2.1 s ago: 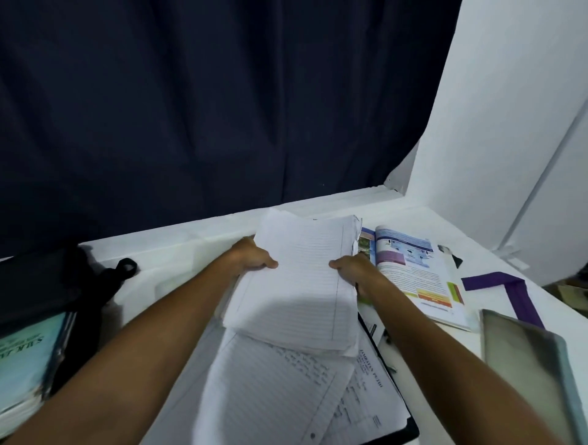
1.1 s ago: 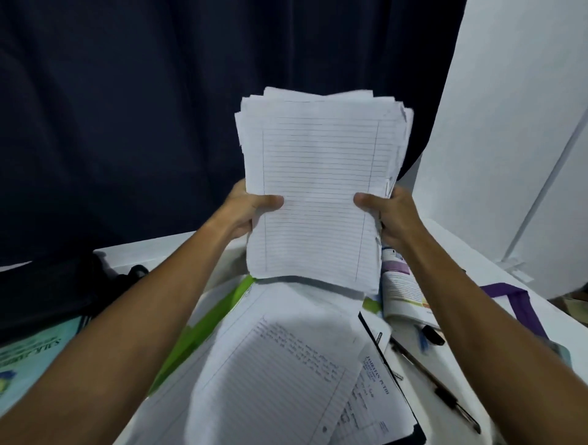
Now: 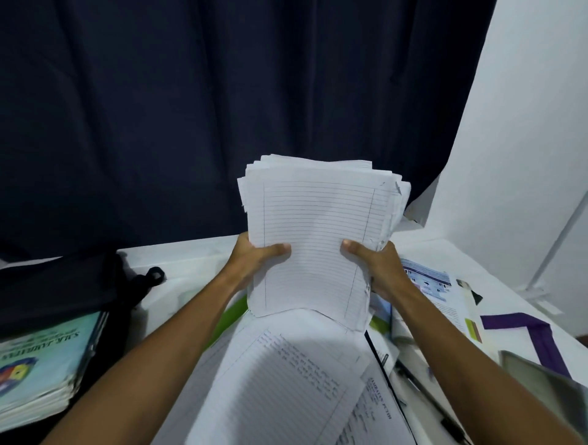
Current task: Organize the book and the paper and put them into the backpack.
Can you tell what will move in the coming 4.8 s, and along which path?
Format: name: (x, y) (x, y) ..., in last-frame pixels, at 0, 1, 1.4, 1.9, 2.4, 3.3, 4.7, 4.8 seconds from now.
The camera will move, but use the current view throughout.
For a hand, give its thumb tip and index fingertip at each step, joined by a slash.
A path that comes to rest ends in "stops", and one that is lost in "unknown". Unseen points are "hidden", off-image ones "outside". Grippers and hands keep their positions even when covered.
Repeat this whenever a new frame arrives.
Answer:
large stack of lined paper: (316, 240) (253, 390) (252, 413) (250, 421) (254, 406) (257, 382) stops
green folder with clear cover: (230, 319) (230, 319) (230, 319) (230, 319) (230, 319) (230, 319) (203, 338) (200, 334)
left hand: (293, 251)/(286, 234) (224, 356)/(228, 324) (232, 374)/(226, 328) outside outside/(237, 433) (219, 354)/(220, 319) (178, 267)/(174, 286) (181, 258)/(178, 269)
right hand: (340, 244)/(346, 231) (296, 385)/(301, 376) (294, 424)/(312, 443) (302, 442)/outside (313, 419)/outside (306, 403)/(330, 385) (276, 403)/(311, 373) (276, 401)/(310, 373)

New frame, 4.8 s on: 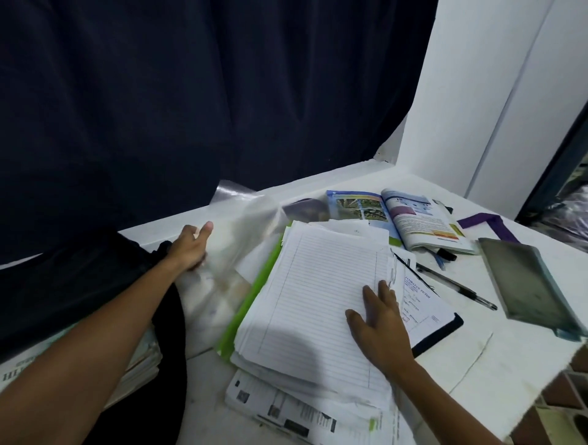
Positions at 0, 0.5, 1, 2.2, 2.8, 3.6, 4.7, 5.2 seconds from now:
large stack of lined paper: (317, 305) (317, 305) (324, 307) (334, 315) (306, 288) outside outside outside
green folder with clear cover: (250, 284) (291, 298) (318, 308) (331, 320) (319, 321) outside outside outside
left hand: (208, 220)/(200, 235) (274, 203)/(304, 229) (268, 286)/(275, 278) (301, 297)/(301, 276) (260, 312)/(162, 243) unknown
right hand: (349, 308)/(365, 282) (404, 287)/(392, 278) (407, 292)/(393, 301) (393, 311)/(399, 294) (362, 286)/(411, 206) outside outside/(260, 309) outside/(290, 364)

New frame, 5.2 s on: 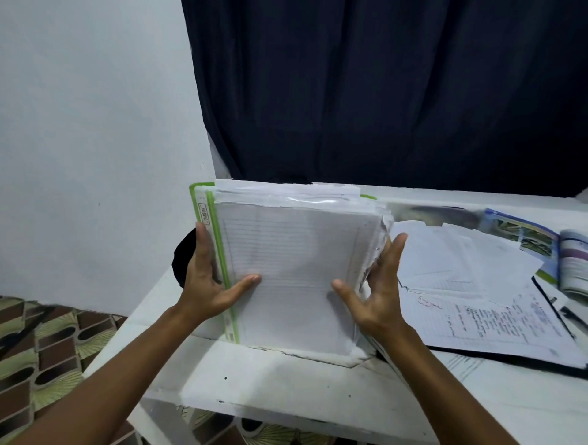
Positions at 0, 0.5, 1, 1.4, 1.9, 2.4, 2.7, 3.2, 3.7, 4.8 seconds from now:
large stack of lined paper: (294, 271) (290, 272) (293, 266) (286, 264) (285, 266) (335, 208) (356, 183) (355, 184) (329, 251) (280, 250)
green folder with clear cover: (288, 273) (282, 274) (287, 268) (279, 267) (278, 268) (327, 204) (349, 178) (350, 179) (329, 243) (282, 245)
left hand: (257, 270)/(196, 213) (230, 281)/(238, 258) (245, 292)/(247, 236) (239, 296)/(228, 243) (244, 306)/(235, 252) (256, 222)/(220, 165) (293, 234)/(248, 197) (290, 208)/(271, 179) (252, 243)/(245, 202) (226, 241)/(232, 234)
right hand: (334, 276)/(401, 226) (338, 287)/(324, 275) (326, 294)/(320, 255) (318, 292)/(313, 253) (320, 295)/(312, 252) (348, 241)/(362, 196) (365, 218)/(388, 175) (470, 191)/(509, 186) (466, 210)/(434, 193) (327, 244)/(327, 226)

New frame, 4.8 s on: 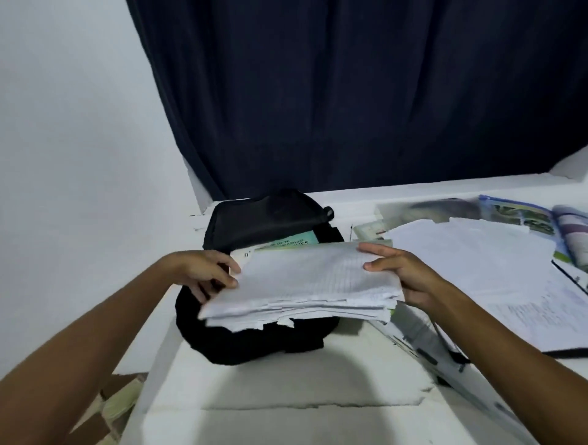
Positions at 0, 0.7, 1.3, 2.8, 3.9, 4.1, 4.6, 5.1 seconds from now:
large stack of lined paper: (308, 284) (290, 262) (269, 242) (269, 254) stops
green folder with clear cover: (308, 277) (297, 258) (278, 240) (294, 247) stops
small stack of folded lined sheets: (473, 257) (473, 257) (473, 257) (454, 257) (478, 258) (487, 239) (483, 238) (481, 257)
black backpack: (262, 248) (255, 284) (261, 271) (305, 266) stops
left hand: (238, 284)/(242, 273) (242, 236)/(269, 199) (235, 220)/(271, 182) (465, 259)/(429, 237) (479, 242)/(453, 223) (484, 227)/(432, 212) (491, 229)/(456, 173) (480, 237)/(490, 218)
right hand: (363, 269)/(354, 247) (306, 267)/(333, 251) (256, 244)/(290, 241) (543, 253)/(546, 238) (523, 258)/(517, 233) (533, 244)/(534, 216) (538, 244)/(546, 192) (560, 237)/(538, 225)

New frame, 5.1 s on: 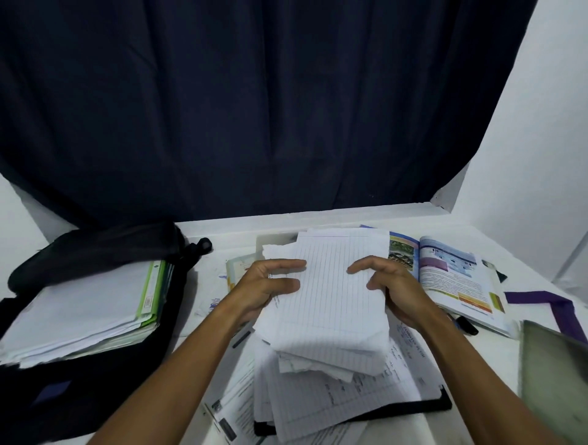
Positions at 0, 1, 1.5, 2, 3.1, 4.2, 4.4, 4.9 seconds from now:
small stack of folded lined sheets: (329, 298) (328, 311) (316, 315) (306, 312) outside (45, 418) (124, 382) (309, 352)
left hand: (298, 286)/(306, 265) (276, 274)/(279, 238) (280, 271)/(265, 245) (286, 301)/(269, 251) outside outside (107, 410)/(120, 392) (267, 373)/(286, 352)
right hand: (367, 286)/(348, 273) (356, 292)/(375, 244) (343, 297)/(359, 256) (330, 290)/(321, 270) (82, 443)/(61, 444) (119, 426)/(97, 418) (181, 392)/(170, 360) (334, 362)/(327, 326)

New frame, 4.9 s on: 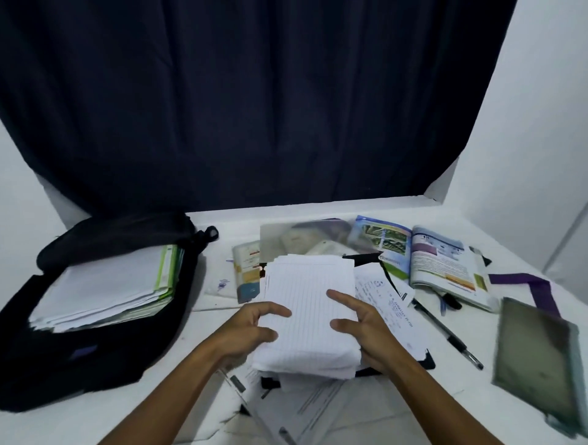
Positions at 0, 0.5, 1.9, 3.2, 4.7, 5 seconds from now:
small stack of folded lined sheets: (310, 314) (345, 277) (315, 266) (322, 233) (332, 230) (348, 336)
black folder with clear cover: (367, 298) (367, 298) (343, 321) (337, 305) (330, 294) (335, 331)
left hand: (272, 336)/(289, 318) (290, 242)/(289, 234) (307, 227)/(312, 208) (305, 233)/(306, 219) (225, 207)/(266, 219) (297, 304)/(292, 285)
right hand: (331, 326)/(325, 296) (361, 292)/(368, 268) (316, 277)/(335, 270) (313, 245)/(334, 244) (424, 208)/(387, 223) (377, 278)/(371, 271)

